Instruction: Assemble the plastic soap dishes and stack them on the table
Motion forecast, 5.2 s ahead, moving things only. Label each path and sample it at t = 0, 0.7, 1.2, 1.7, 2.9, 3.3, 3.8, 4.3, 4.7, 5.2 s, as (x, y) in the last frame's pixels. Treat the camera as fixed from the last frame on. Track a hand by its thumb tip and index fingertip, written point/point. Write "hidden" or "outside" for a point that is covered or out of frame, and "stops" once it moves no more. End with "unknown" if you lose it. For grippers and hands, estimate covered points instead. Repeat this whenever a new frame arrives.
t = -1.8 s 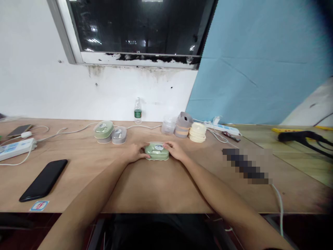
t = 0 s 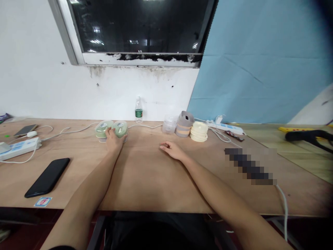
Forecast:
cream soap dish base: (200, 127) (199, 128) (210, 119) (152, 149) (157, 152) (157, 150) (158, 158) (158, 158) (158, 158) hidden
gray soap dish body: (186, 117) (186, 117) (186, 117) (186, 117) (185, 115) (164, 135) (156, 144) (158, 149) stops
left hand: (125, 135)/(115, 128) (126, 133)/(119, 127) (145, 147)/(145, 143) (145, 146)/(145, 139) (152, 154)/(154, 146) (150, 148)/(146, 133) (147, 141)/(145, 136) (149, 144)/(148, 146) (149, 145)/(147, 149) (147, 145)/(145, 142)
right hand: (161, 147)/(160, 145) (201, 131)/(207, 127) (205, 129)/(208, 126) (162, 155)/(157, 152) (189, 117)/(189, 118) (179, 132)/(177, 134) (166, 140)/(167, 138) (165, 146)/(164, 147) (164, 145)/(165, 150) (167, 121)/(169, 121)

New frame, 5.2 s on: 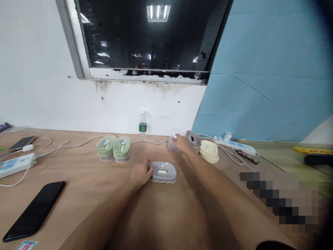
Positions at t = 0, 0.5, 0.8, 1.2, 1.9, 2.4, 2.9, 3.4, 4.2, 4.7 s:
gray soap dish body: (163, 172) (163, 171) (162, 174) (162, 174) (162, 172) (160, 170) (154, 160) (139, 154) stops
clear soap dish lid: (175, 138) (171, 139) (163, 160) (161, 165) (161, 166) (160, 164) (154, 156) (138, 149) stops
cream soap dish base: (209, 149) (209, 149) (209, 149) (209, 149) (209, 149) (209, 149) (209, 149) (209, 148) (198, 141) (170, 180)
left hand: (152, 167)/(150, 161) (153, 165)/(149, 158) (154, 167)/(152, 155) (151, 165)/(147, 157) (153, 165)/(151, 160) (150, 163)/(150, 159) (151, 167)/(151, 157) (145, 165)/(142, 153) (147, 162)/(142, 150) (163, 188)/(164, 175)
right hand: (173, 138)/(175, 137) (173, 149)/(174, 146) (174, 172)/(173, 168) (174, 166)/(174, 159) (171, 162)/(170, 165) (168, 164)/(167, 162) (171, 162)/(171, 157) (206, 153)/(207, 149) (200, 156)/(199, 151) (184, 166)/(177, 162)

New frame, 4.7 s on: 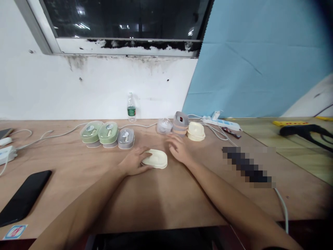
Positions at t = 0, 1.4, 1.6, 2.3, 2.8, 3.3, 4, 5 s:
gray soap dish body: (181, 119) (151, 146) (151, 152) (151, 155) stops
clear soap dish lid: (164, 124) (164, 124) (164, 124) (164, 124) (164, 124) (163, 125) (151, 146) (151, 151)
left hand: (150, 166)/(152, 155) (139, 150)/(136, 138) (142, 151)/(143, 144) (142, 153)/(143, 147) (144, 154)/(145, 147) (144, 154)/(145, 147) (139, 150)/(137, 138) (143, 154)/(143, 145)
right hand: (171, 145)/(165, 142) (162, 151)/(164, 144) (162, 144)/(167, 149) (159, 150)/(166, 155) (167, 133)/(170, 126) (166, 133)/(168, 131) (162, 148)/(163, 145) (159, 148)/(168, 153)

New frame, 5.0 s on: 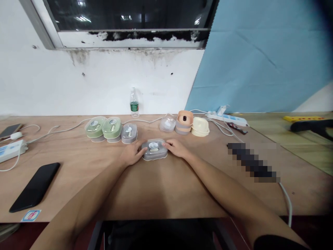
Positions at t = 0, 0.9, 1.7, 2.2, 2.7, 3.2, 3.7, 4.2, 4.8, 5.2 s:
gray soap dish body: (155, 151) (131, 130) (129, 129) stops
clear soap dish lid: (154, 146) (132, 125) (129, 125) stops
cream soap dish base: (200, 124) (200, 124) (200, 124) (200, 124) (200, 124) (201, 124) (200, 123) (202, 124) (168, 143) (158, 151)
left hand: (147, 149)/(146, 140) (135, 139)/(125, 125) (132, 137)/(121, 126) (150, 153)/(150, 147) (153, 158)/(153, 154) (152, 157)/(151, 154) (152, 157)/(151, 153) (152, 157)/(152, 153) (148, 150)/(146, 137) (154, 162)/(154, 154)

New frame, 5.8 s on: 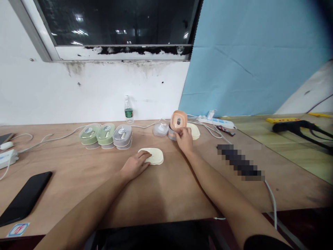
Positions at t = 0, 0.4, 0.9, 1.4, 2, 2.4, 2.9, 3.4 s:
cream soap dish base: (152, 156) (147, 161) (147, 161) (147, 161) hidden hidden hidden hidden
peach soap dish body: (179, 121) (156, 138) (151, 154) stops
clear soap dish lid: (161, 128) (161, 128) (161, 128) (161, 128) (159, 128) (156, 138) (150, 147) (150, 150)
left hand: (149, 162)/(152, 156) (142, 154)/(136, 139) (142, 154)/(141, 149) (141, 153)/(139, 155) (141, 153)/(140, 152) (139, 152)/(134, 140) (141, 152)/(139, 143) (142, 156)/(140, 146)
right hand: (177, 133)/(178, 130) (164, 147)/(165, 143) (160, 150)/(167, 155) (158, 147)/(164, 150) (161, 136)/(161, 134) (162, 143)/(163, 140) (157, 144)/(165, 151) (157, 149)/(168, 153)

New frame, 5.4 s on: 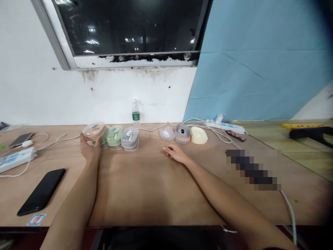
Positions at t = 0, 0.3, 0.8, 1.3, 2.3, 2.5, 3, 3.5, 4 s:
cream soap dish base: (199, 135) (199, 135) (199, 135) (199, 135) (202, 126) (178, 128) (157, 158) (157, 159) (158, 164)
gray soap dish body: (183, 132) (183, 132) (183, 132) (183, 132) (183, 132) (183, 132) (183, 132) (184, 130) (159, 151)
left hand: (100, 138)/(80, 132) (101, 137)/(78, 134) (97, 137)/(75, 135) (147, 162)/(150, 154) (150, 164)/(151, 158) (149, 161)/(148, 150) (151, 166)/(151, 155) (151, 166)/(151, 154) (149, 161)/(146, 143)
right hand: (163, 148)/(166, 153) (165, 146)/(167, 151) (173, 140)/(172, 142) (178, 137)/(178, 135) (197, 134)/(199, 133) (181, 142)/(182, 138) (179, 140)/(177, 134) (181, 139)/(184, 136) (172, 146)/(172, 146)

